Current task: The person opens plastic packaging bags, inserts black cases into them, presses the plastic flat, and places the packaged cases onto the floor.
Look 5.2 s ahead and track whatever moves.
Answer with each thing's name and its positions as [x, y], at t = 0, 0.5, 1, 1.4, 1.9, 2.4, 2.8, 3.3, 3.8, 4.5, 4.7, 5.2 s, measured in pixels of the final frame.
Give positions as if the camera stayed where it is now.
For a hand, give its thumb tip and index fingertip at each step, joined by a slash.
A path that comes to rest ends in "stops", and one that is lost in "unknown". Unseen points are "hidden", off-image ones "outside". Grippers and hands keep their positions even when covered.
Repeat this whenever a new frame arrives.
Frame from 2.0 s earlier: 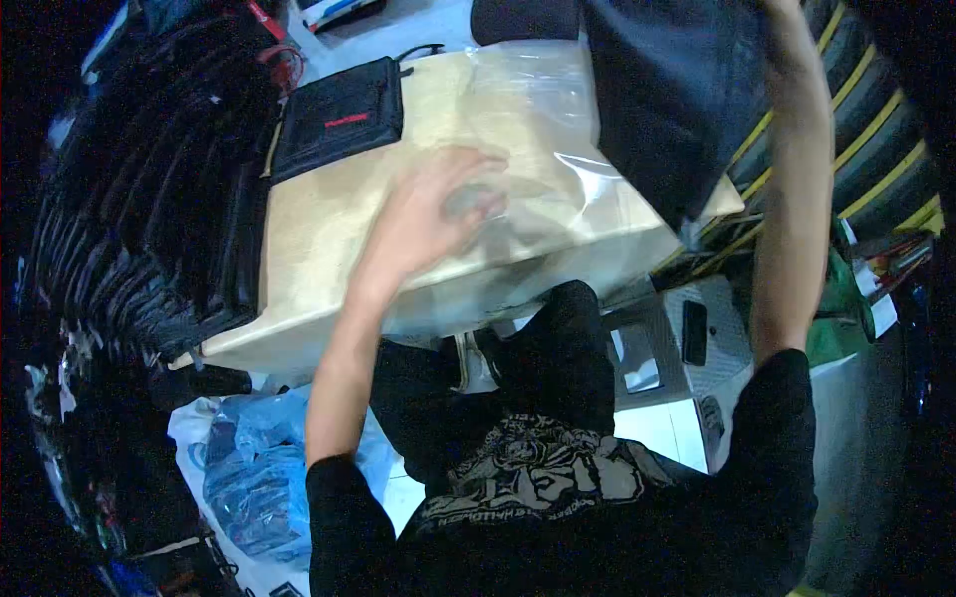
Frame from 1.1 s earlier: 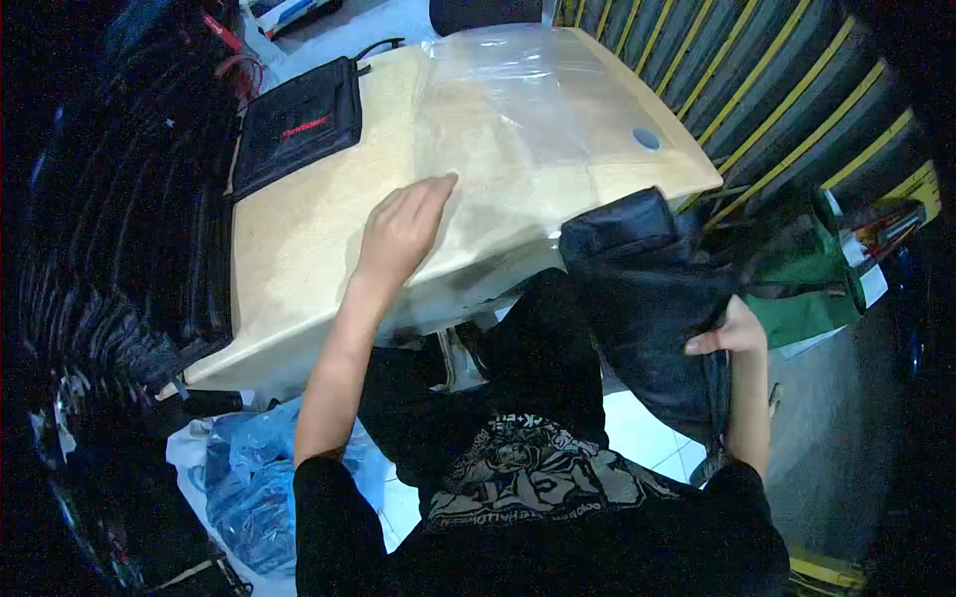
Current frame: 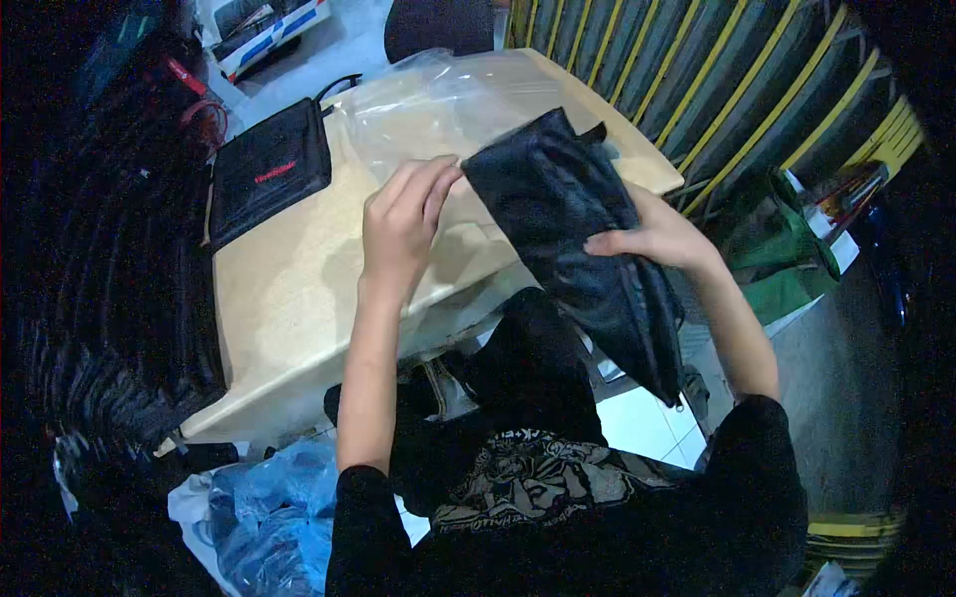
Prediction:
black ViewSonic fabric case: [580, 246] [575, 278] [562, 284] [562, 278] [533, 265] [507, 254] [507, 258] [516, 227] [475, 195] [441, 200] [442, 200] [447, 213]
clear plastic packaging bag: [433, 127] [427, 129] [425, 129] [427, 121] [415, 132] [424, 143] [441, 144] [475, 168] [476, 189] [472, 235] [471, 234] [460, 254]
left hand: [450, 173]/[450, 161] [466, 172]/[467, 164] [477, 211]/[463, 178] [463, 162]/[465, 147] [454, 214]/[452, 197] [448, 240]/[448, 232] [449, 242]/[449, 232] [521, 285]/[531, 268] [512, 263]/[535, 218] [588, 322]/[591, 287] [582, 364]/[583, 321] [393, 133]/[368, 122]
right hand: [591, 253]/[578, 178] [556, 260]/[562, 194] [505, 243]/[527, 156] [506, 242]/[515, 147] [493, 182]/[515, 127] [554, 191]/[538, 166] [662, 298]/[612, 274] [572, 280]/[578, 252] [522, 248]/[548, 208] [509, 206]/[493, 206] [510, 276]/[496, 267] [423, 115]/[430, 95]

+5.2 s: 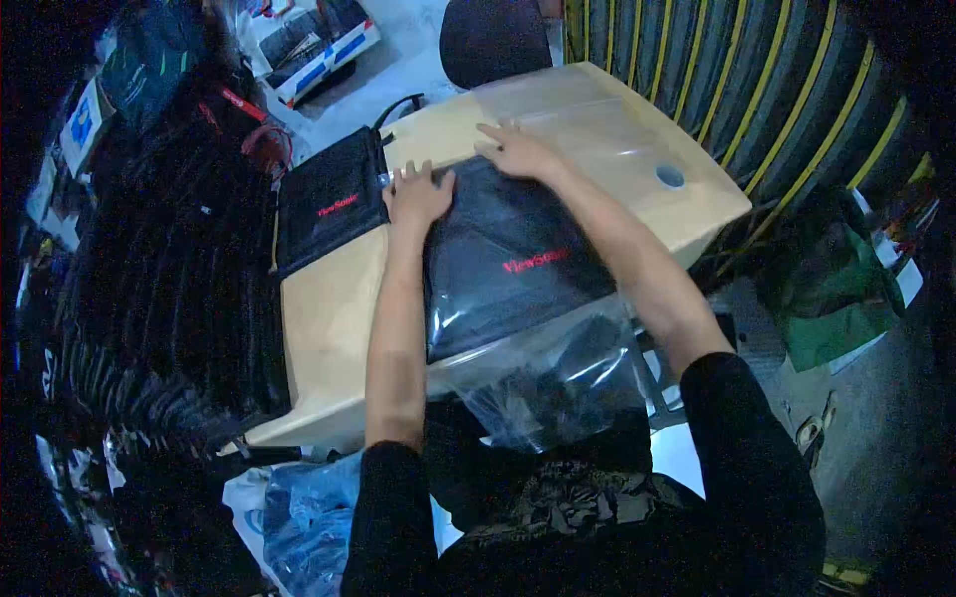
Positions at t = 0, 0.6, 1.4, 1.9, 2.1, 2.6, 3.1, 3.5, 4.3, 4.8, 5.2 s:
black ViewSonic fabric case: [508, 248] [498, 255] [489, 261] [495, 261] [497, 271] [510, 297] [385, 529] [409, 592] [493, 578] outside outside
clear plastic packaging bag: [520, 291] [515, 299] [506, 303] [513, 306] [516, 317] [521, 339] [404, 549] [435, 591] [487, 564] outside outside
left hand: [448, 170]/[423, 158] [433, 186]/[412, 168] [474, 355]/[448, 315] [461, 415]/[451, 405] [438, 403]/[441, 397] [464, 420]/[468, 421] outside outside outside outside outside
right hand: [476, 151]/[482, 127] [495, 183]/[497, 153] [572, 327]/[564, 278] [620, 340]/[612, 336] [620, 335]/[610, 332] [621, 366]/[617, 371] [487, 530]/[468, 525] [446, 537]/[453, 538] [439, 517]/[441, 521] [436, 514]/[436, 518] [441, 506]/[440, 511]

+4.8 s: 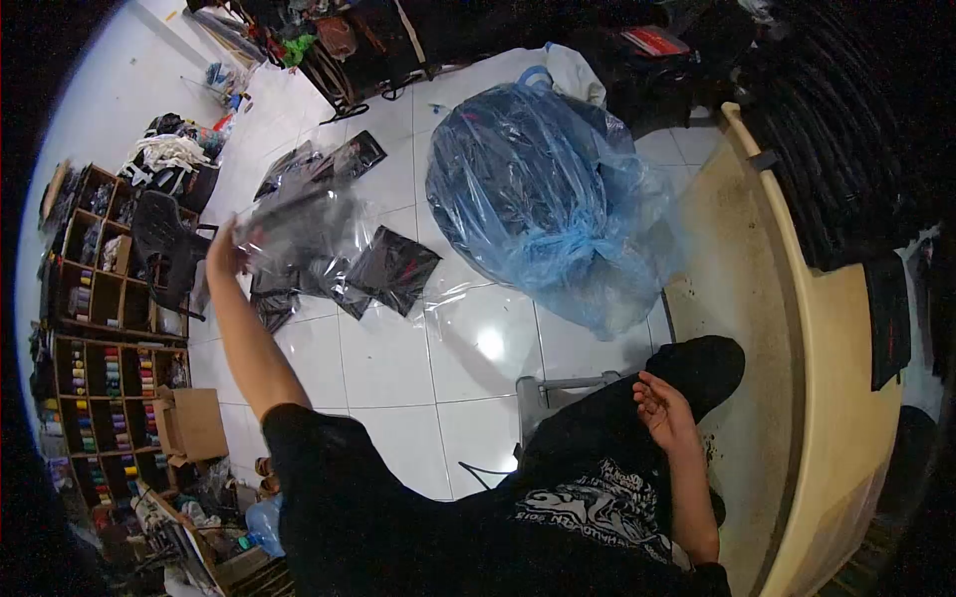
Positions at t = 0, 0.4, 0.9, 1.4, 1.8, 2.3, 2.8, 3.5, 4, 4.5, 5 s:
black ViewSonic fabric case: [296, 221] [280, 207] [280, 207] hidden hidden hidden hidden hidden hidden hidden hidden
clear plastic packaging bag: [302, 231] [280, 213] [280, 213] hidden hidden hidden hidden hidden hidden hidden hidden
clear plastic packaging bag: [844, 515] [844, 515] [844, 515] [844, 515] [846, 573] [855, 536] [845, 566] [829, 593] hidden [836, 586] [836, 550]
left hand: [241, 224]/[244, 233] [263, 246]/[267, 255] [609, 348]/[598, 350] [805, 537]/[808, 534] [819, 544]/[833, 550] [801, 521]/[807, 509] [857, 525]/[857, 519] outside outside outside [864, 512]/[874, 491]
right hand: [656, 382]/[643, 374] [665, 392]/[651, 383] [748, 450]/[740, 434] [805, 562]/[808, 562] [814, 560]/[814, 560] [802, 538]/[812, 536] [762, 571]/[783, 566] unknown

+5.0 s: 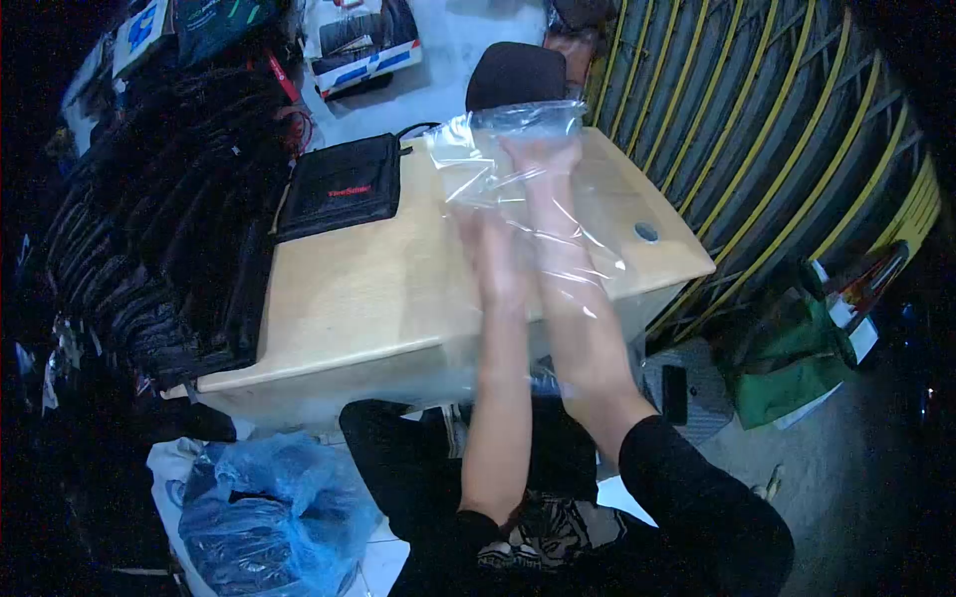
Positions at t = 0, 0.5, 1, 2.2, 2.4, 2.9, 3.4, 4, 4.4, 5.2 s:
black ViewSonic fabric case: [339, 184] [339, 184] [339, 184] [339, 184] [339, 184] [339, 184] [339, 184] [343, 184] [355, 216] [331, 170]
clear plastic packaging bag: [538, 246] [501, 256] [483, 276] [481, 294] [481, 304] [504, 256] [502, 211] [499, 224] stops
left hand: [492, 216]/[472, 201] [448, 112]/[414, 103] [453, 141]/[411, 129] [421, 168]/[412, 169] [447, 161]/[422, 159] [486, 129]/[433, 144] [518, 264]/[501, 247] [317, 202]/[305, 193] [342, 261]/[328, 241] [276, 194]/[252, 174]
right hand: [589, 129]/[547, 131] [579, 151]/[552, 147] [521, 158]/[563, 154] [498, 169]/[540, 156] [493, 180]/[514, 173] [495, 261]/[524, 230] [510, 222]/[533, 198] [425, 245]/[413, 240] [365, 186]/[392, 182] [363, 137]/[375, 120]

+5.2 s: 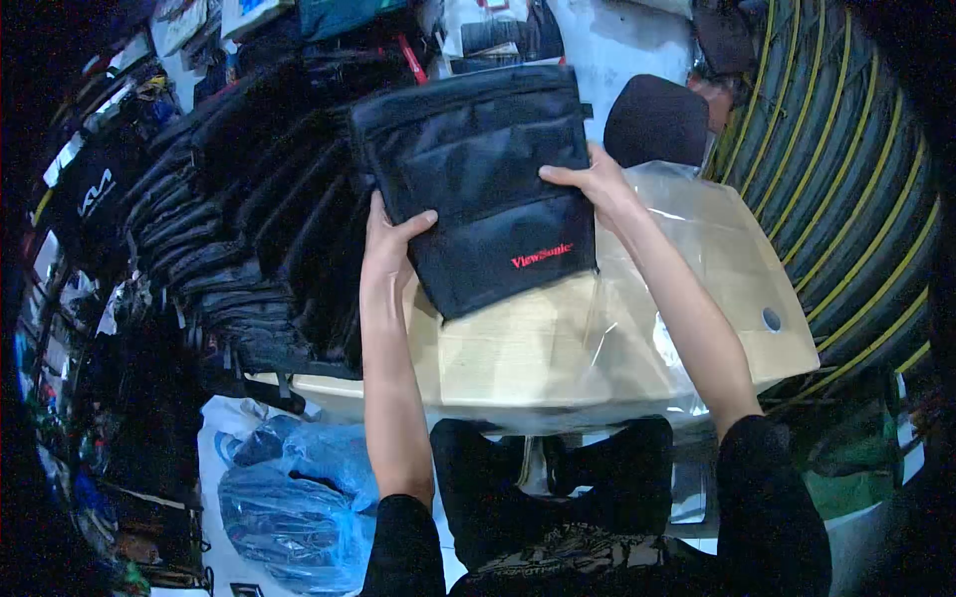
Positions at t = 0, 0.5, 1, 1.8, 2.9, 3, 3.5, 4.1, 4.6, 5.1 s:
black ViewSonic fabric case: [481, 187] [495, 4] [744, 254] [803, 435] [736, 465] [722, 474] [680, 497] [669, 498] [682, 458] [687, 470]
clear plastic packaging bag: [657, 284] [657, 284] [657, 284] [639, 301] [647, 295] [651, 294] [670, 285] [662, 291] [666, 278] [662, 276]
left hand: [435, 212]/[403, 179] [521, 105]/[438, 21] unknown
right hand: [543, 172]/[552, 152] [429, 138]/[519, 12] unknown

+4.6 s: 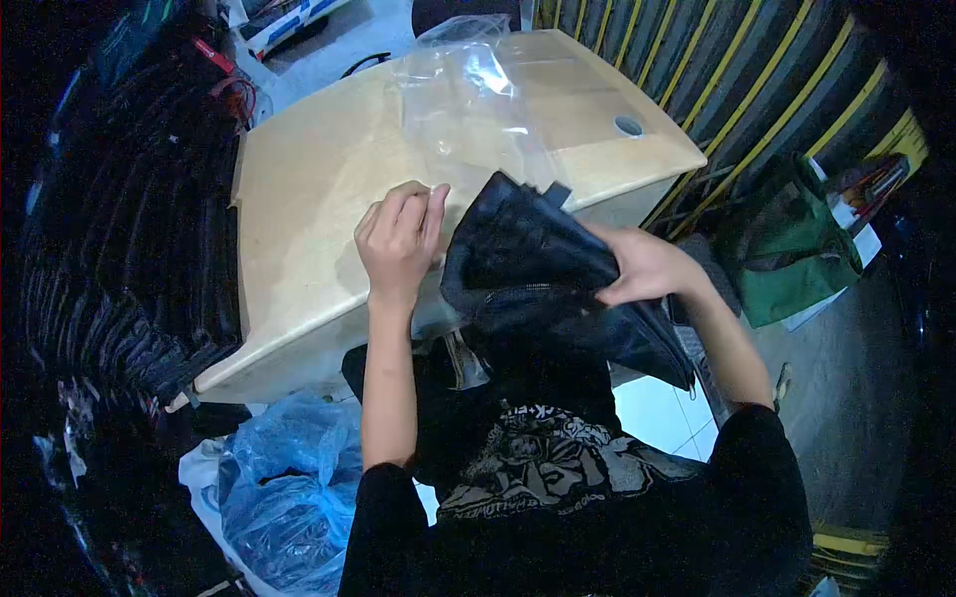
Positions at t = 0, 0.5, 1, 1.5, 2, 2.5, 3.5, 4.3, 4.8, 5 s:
black ViewSonic fabric case: [553, 284] [564, 294] [534, 321] [565, 258] [594, 231] [595, 232] [502, 233] [509, 210] [501, 185] [481, 177]
clear plastic packaging bag: [475, 119] [473, 120] [473, 127] [474, 112] [460, 111] [472, 95] [413, 159] [433, 135] [427, 118] [440, 110]
left hand: [438, 191]/[429, 202] [435, 177]/[436, 177] [436, 172]/[422, 198] [455, 195]/[420, 223] [490, 201]/[468, 221] [456, 194]/[448, 190] [463, 254]/[460, 250] [459, 207]/[460, 201] [519, 135]/[517, 122] [546, 125]/[545, 118]
right hand: [595, 305]/[561, 222] [626, 322]/[585, 205] [602, 355]/[536, 280] [581, 286]/[559, 183] [587, 251]/[576, 144] [581, 217]/[590, 131] [550, 162]/[544, 159] [629, 162]/[589, 152] [572, 205]/[585, 174] [560, 186]/[587, 155]

